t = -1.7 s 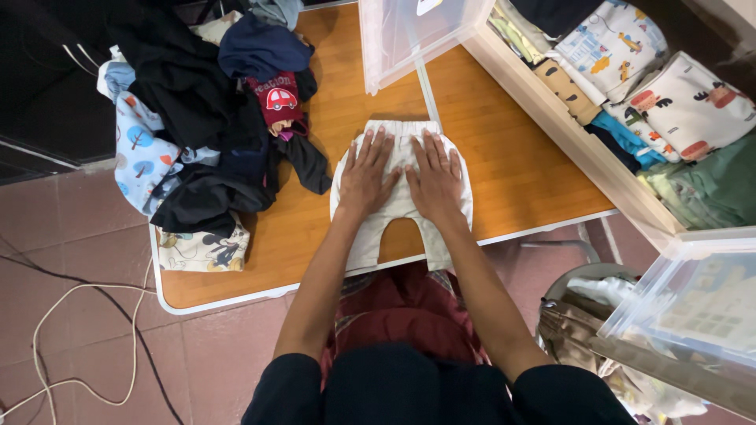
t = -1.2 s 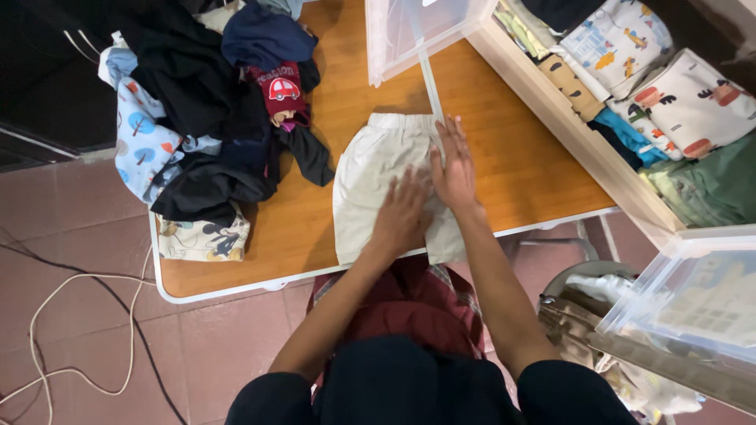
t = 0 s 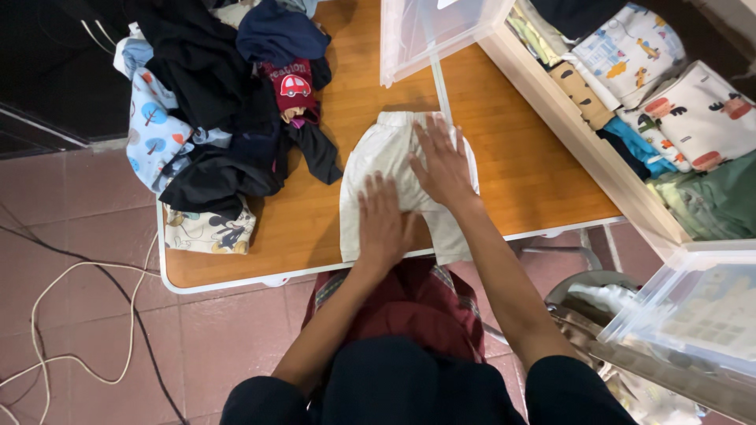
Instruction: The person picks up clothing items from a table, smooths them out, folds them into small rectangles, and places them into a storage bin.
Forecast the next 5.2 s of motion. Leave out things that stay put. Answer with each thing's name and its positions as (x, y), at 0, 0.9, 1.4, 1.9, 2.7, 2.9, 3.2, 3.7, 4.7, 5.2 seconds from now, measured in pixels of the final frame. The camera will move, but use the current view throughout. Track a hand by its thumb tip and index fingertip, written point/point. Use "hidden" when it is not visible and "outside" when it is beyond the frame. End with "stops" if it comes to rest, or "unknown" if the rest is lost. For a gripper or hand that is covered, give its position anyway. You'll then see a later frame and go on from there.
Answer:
cream baby pants: (409, 182) (409, 182) (409, 182) (409, 182) (411, 177) (412, 177) (410, 174) (396, 173) (374, 187) (373, 189)
left hand: (420, 217)/(392, 179) (384, 213)/(353, 182) (424, 228)/(407, 194) (451, 254)/(473, 220) (467, 255)/(469, 241) (457, 254)/(474, 236) (443, 250)/(462, 232) (411, 249)/(413, 238) (351, 245)/(348, 233) (353, 250)/(348, 240)
right hand: (410, 158)/(418, 123) (370, 171)/(366, 138) (409, 143)/(404, 127) (423, 149)/(425, 116) (445, 132)/(459, 126) (450, 128)/(461, 125) (456, 120)/(460, 118) (448, 108)/(440, 105) (391, 117)/(384, 109) (382, 125)/(378, 111)

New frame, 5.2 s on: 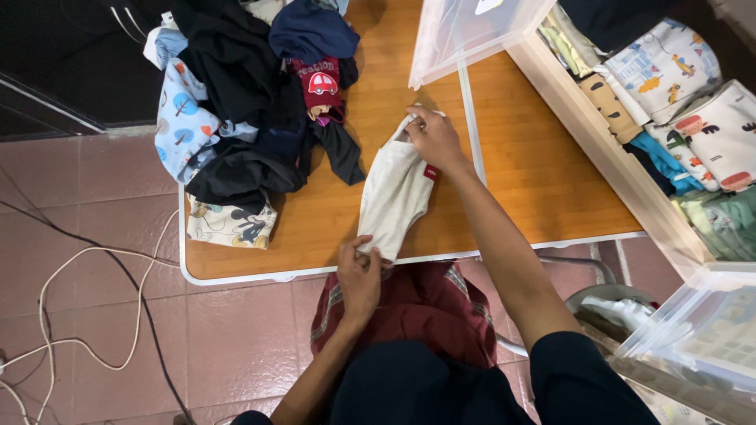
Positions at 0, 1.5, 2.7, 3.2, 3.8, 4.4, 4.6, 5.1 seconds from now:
cream baby pants: (397, 189) (392, 191) (400, 187) (409, 196) (412, 199) (413, 197) (413, 194) (416, 190)
left hand: (375, 249)/(370, 239) (371, 247)/(364, 246) (407, 203)/(390, 167) (423, 215)/(397, 176) (429, 219)/(398, 177) (421, 230)/(405, 188) (418, 235)/(415, 196) (430, 247)/(418, 198)
right hand: (411, 125)/(408, 112) (377, 157)/(377, 150) (398, 173)/(404, 139) (411, 180)/(415, 150) (402, 154)/(410, 124) (404, 151)/(412, 118) (406, 147)/(411, 116) (409, 143)/(413, 110)

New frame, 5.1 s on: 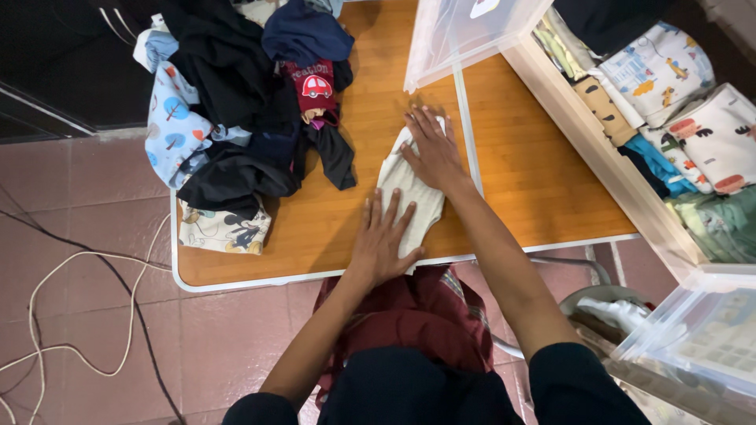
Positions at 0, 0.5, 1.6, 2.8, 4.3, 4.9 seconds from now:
cream baby pants: (411, 194) (408, 193) (413, 194) (419, 187) (425, 178) (420, 175)
left hand: (425, 250)/(413, 202) (399, 261)/(395, 213) (368, 226)/(383, 219) (397, 215)/(399, 205) (409, 228)/(413, 209) (411, 194)/(406, 198)
right hand: (404, 146)/(408, 113) (406, 167)/(408, 130) (427, 258)/(419, 219) (396, 269)/(422, 223) (437, 220)/(432, 211) (435, 197)/(437, 187)

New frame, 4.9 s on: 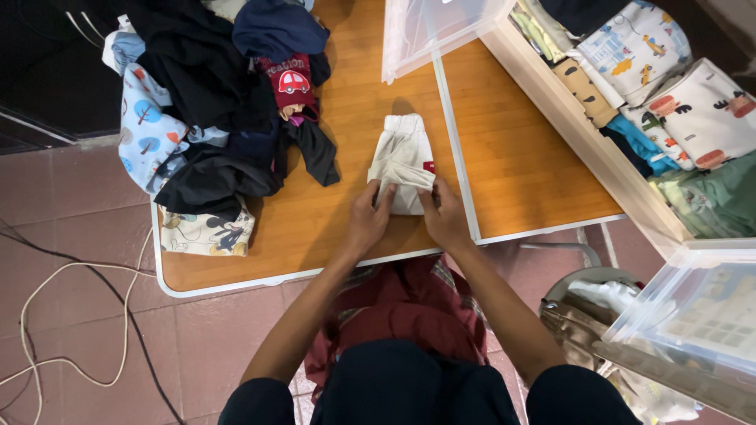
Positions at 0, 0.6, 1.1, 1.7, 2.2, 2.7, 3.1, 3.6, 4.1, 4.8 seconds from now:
cream baby pants: (403, 168) (404, 165) (403, 165) (404, 164) (408, 159) (403, 154) stops
left hand: (394, 188)/(390, 192) (388, 172)/(381, 174) (386, 171)/(379, 179) (389, 173)/(380, 177) (396, 166)/(386, 159) (387, 149)/(380, 151) (387, 148)/(379, 153) (391, 151)/(376, 138) (417, 175)/(412, 135) (416, 169)/(395, 125)
right hand: (419, 189)/(421, 180) (417, 169)/(424, 165) (419, 166)/(427, 161) (421, 167)/(429, 160) (431, 148)/(434, 140) (418, 129)/(423, 118) (415, 128)/(420, 121) (435, 123)/(442, 109) (390, 171)/(394, 125) (388, 166)/(396, 123)

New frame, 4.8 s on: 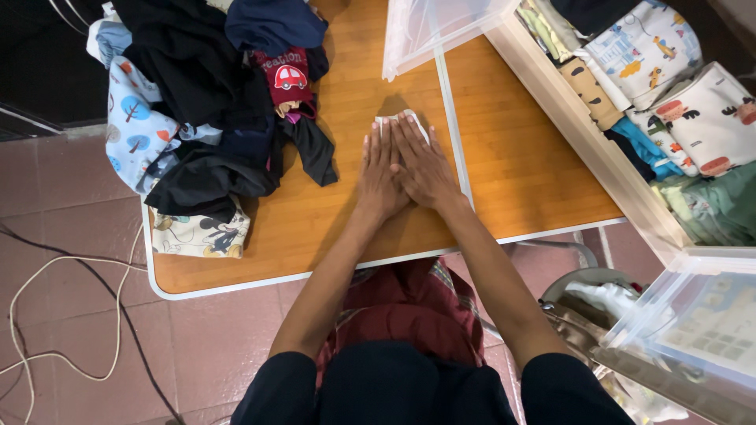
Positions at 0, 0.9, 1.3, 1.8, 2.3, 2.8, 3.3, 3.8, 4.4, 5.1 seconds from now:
left hand: (415, 170)/(394, 124) (402, 161)/(390, 124) (396, 144)/(383, 116) (405, 150)/(389, 118) (390, 140)/(381, 118) (390, 131)/(374, 121) (394, 146)/(375, 112) (393, 150)/(382, 116) (400, 154)/(394, 119) (394, 147)/(368, 125)
right hand: (387, 168)/(395, 122) (412, 153)/(409, 121) (421, 141)/(424, 114) (410, 145)/(414, 112) (418, 135)/(423, 115) (409, 130)/(420, 115) (408, 145)/(415, 112) (407, 151)/(420, 115) (406, 153)/(407, 120) (411, 154)/(416, 125)

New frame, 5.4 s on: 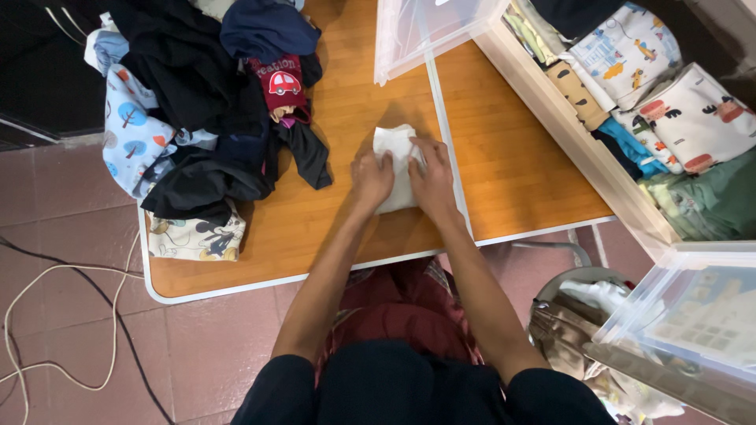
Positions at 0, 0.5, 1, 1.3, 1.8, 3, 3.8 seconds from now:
cream baby pants: (397, 168) (408, 181) (415, 192) (421, 198) (429, 200) (504, 189) (571, 87)
left hand: (387, 153)/(375, 150) (398, 168)/(382, 155) (409, 183)/(389, 165) (411, 190)/(393, 172) (423, 189)/(406, 171) (488, 180)/(485, 172) (563, 85)/(583, 58)
right hand: (411, 161)/(412, 138) (423, 173)/(423, 153) (426, 187)/(447, 157) (431, 194)/(446, 164) (446, 195)/(460, 169) (530, 197)/(530, 195) (582, 112)/(605, 74)

